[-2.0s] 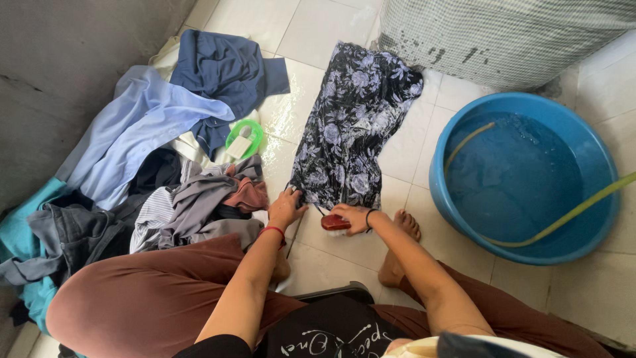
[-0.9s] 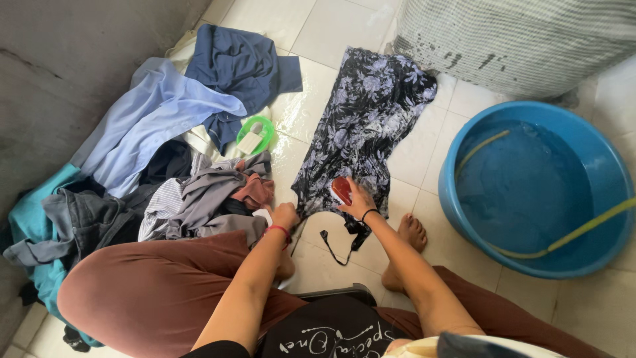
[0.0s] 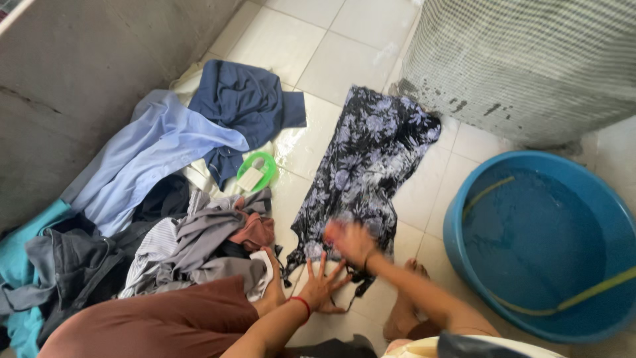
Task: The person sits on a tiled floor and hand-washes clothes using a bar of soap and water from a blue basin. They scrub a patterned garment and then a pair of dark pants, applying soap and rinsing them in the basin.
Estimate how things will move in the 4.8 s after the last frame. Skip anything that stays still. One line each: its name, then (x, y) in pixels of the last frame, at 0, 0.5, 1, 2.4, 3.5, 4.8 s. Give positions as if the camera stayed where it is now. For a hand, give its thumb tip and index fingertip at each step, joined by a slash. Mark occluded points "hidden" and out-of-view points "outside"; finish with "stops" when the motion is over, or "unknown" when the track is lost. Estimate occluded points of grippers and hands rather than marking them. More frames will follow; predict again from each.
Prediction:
black floral garment: (366, 177) (369, 172) (364, 167) (369, 172) (358, 194) (346, 194)
red scrub brush: (336, 235) (315, 236) (308, 226) (333, 210) (348, 144) (377, 210)
left hand: (344, 315)/(350, 277) (324, 286)/(326, 259) (320, 297)/(322, 263) (334, 246)/(335, 243) (329, 266)/(330, 263) (351, 259)/(365, 244)
right hand: (338, 243)/(328, 223) (315, 224)/(327, 224) (307, 236)/(315, 223) (331, 221)/(327, 199) (342, 148)/(346, 129) (367, 220)/(381, 195)

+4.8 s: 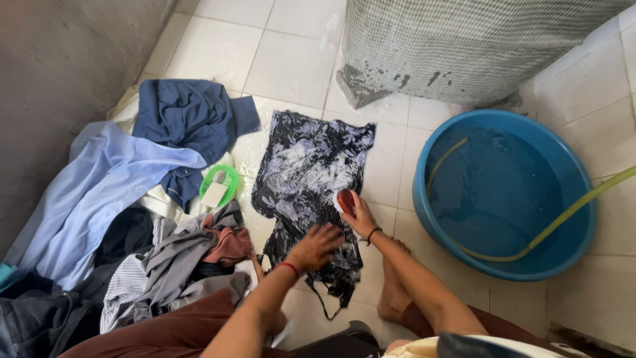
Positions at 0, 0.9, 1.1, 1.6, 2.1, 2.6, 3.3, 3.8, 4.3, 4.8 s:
black floral garment: (313, 194) (312, 181) (311, 186) (316, 182) (315, 180) (315, 182) (314, 185) (318, 180) (322, 172) (327, 187)
red scrub brush: (346, 203) (333, 186) (354, 148) (337, 193) (332, 212) (332, 221) (342, 170) (320, 193) (315, 190) (335, 123)
left hand: (330, 257)/(341, 239) (329, 273)/(344, 260) (337, 256)/(346, 248) (334, 258)/(339, 248) (335, 261)/(339, 248) (338, 259)/(345, 245) (329, 263)/(332, 254) (334, 255)/(339, 251) (320, 240)/(312, 231) (324, 248)/(321, 247)
right hand: (338, 215)/(346, 188) (329, 187)/(344, 190) (345, 153)/(352, 132) (331, 202)/(333, 190) (326, 221)/(335, 205) (325, 223)/(325, 207) (338, 172)/(354, 177) (318, 203)/(324, 188) (313, 200)/(312, 183) (326, 130)/(331, 112)

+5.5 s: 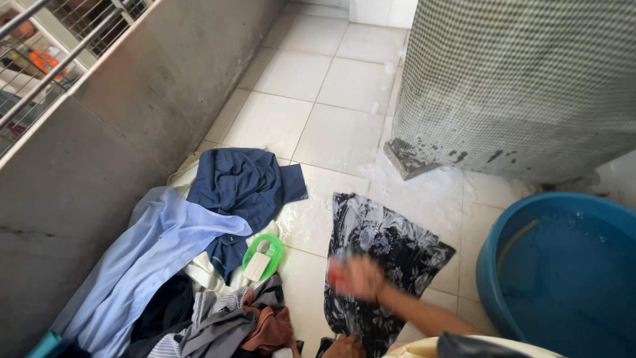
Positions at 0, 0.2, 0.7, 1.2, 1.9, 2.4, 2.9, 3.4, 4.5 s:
black floral garment: (383, 266) (378, 267) (376, 277) (373, 291) (375, 275) (375, 270) (364, 272) (367, 276) (360, 302)
red scrub brush: (339, 275) (326, 292) (416, 275) (425, 327) (405, 320) (404, 327) (410, 282) (392, 217) (342, 253)
left hand: (362, 357)/(361, 357) outside (386, 334)/(386, 331) outside/(389, 348) (393, 353)/(399, 342) (399, 344)/(404, 335) (396, 326)/(398, 301) (388, 351)/(396, 328) outside/(374, 355)
right hand: (333, 284)/(336, 269) (319, 305)/(314, 279) (401, 272)/(413, 251) (404, 325)/(417, 296) (384, 326)/(394, 297) (382, 329)/(386, 298) (388, 285)/(398, 258) (373, 226)/(383, 207) (328, 267)/(337, 237)

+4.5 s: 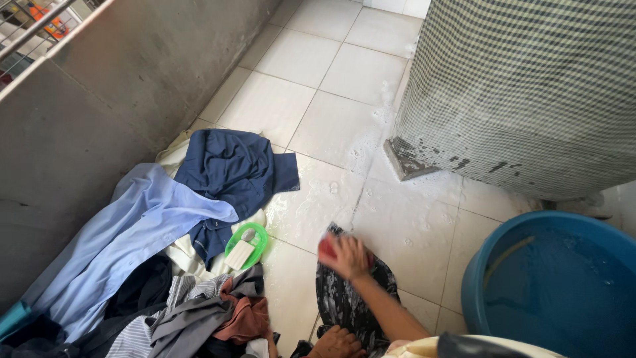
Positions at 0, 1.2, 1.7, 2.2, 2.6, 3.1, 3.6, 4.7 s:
black floral garment: (348, 296) (345, 328) (356, 348) (346, 356) (355, 339) (362, 291) (369, 297) (358, 312)
red scrub brush: (333, 249) (292, 227) stops
left hand: (368, 355)/(355, 350) (339, 278)/(335, 268) (355, 305)/(352, 285) (344, 354)/(346, 332) (355, 346)/(350, 315) (360, 299)/(357, 275) (362, 276)/(342, 259) (293, 290)/(307, 296)
right hand: (318, 260)/(330, 230) (345, 283)/(342, 271) (354, 291)/(354, 288) (342, 337)/(350, 321) (344, 328)/(357, 309) (359, 279)/(369, 268) (384, 274)/(391, 271) (416, 282)/(401, 300)

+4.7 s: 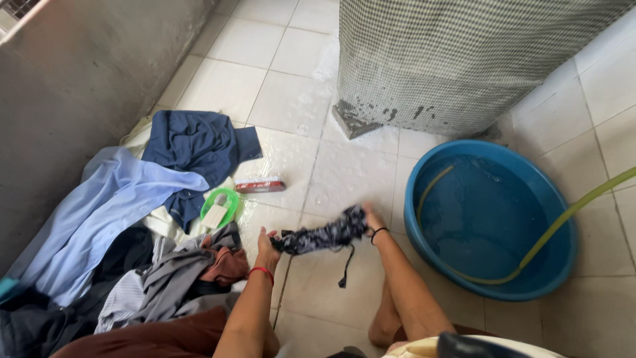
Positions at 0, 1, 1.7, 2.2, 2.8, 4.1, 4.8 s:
black floral garment: (323, 235) (335, 182) (330, 189) (330, 187) (328, 178) (346, 175) (347, 192)
left hand: (266, 223)/(279, 228) (309, 162)/(301, 147) (297, 215)/(277, 194) (324, 204)/(325, 200) (318, 205)/(319, 191) (364, 216)/(363, 202) (367, 217)/(366, 196)
right hand: (363, 197)/(355, 217) (389, 145)/(389, 146) (371, 210)/(377, 212) (452, 186)/(443, 187) (471, 198)/(480, 204) (429, 160)/(420, 161) (413, 162)/(403, 165)

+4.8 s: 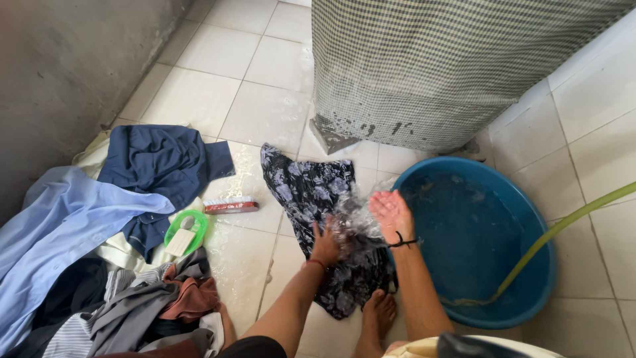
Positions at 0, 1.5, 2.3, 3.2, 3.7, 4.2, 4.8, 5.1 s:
black floral garment: (328, 224) (319, 264) (315, 284) (321, 283) (323, 281) (327, 276) (320, 261) (321, 263)
left hand: (350, 251)/(349, 228) (322, 299)/(319, 273) (276, 238)/(272, 229) (332, 258)/(327, 235) (316, 288)/(314, 276) (301, 260)/(291, 248) (319, 233)/(320, 237) (305, 254)/(297, 245)
right hand: (397, 197)/(386, 199) (324, 276)/(330, 264) (335, 234)/(344, 224) (354, 210)/(343, 213) (319, 275)/(324, 271) (354, 244)/(358, 241) (334, 226)/(333, 236) (346, 246)/(354, 241)

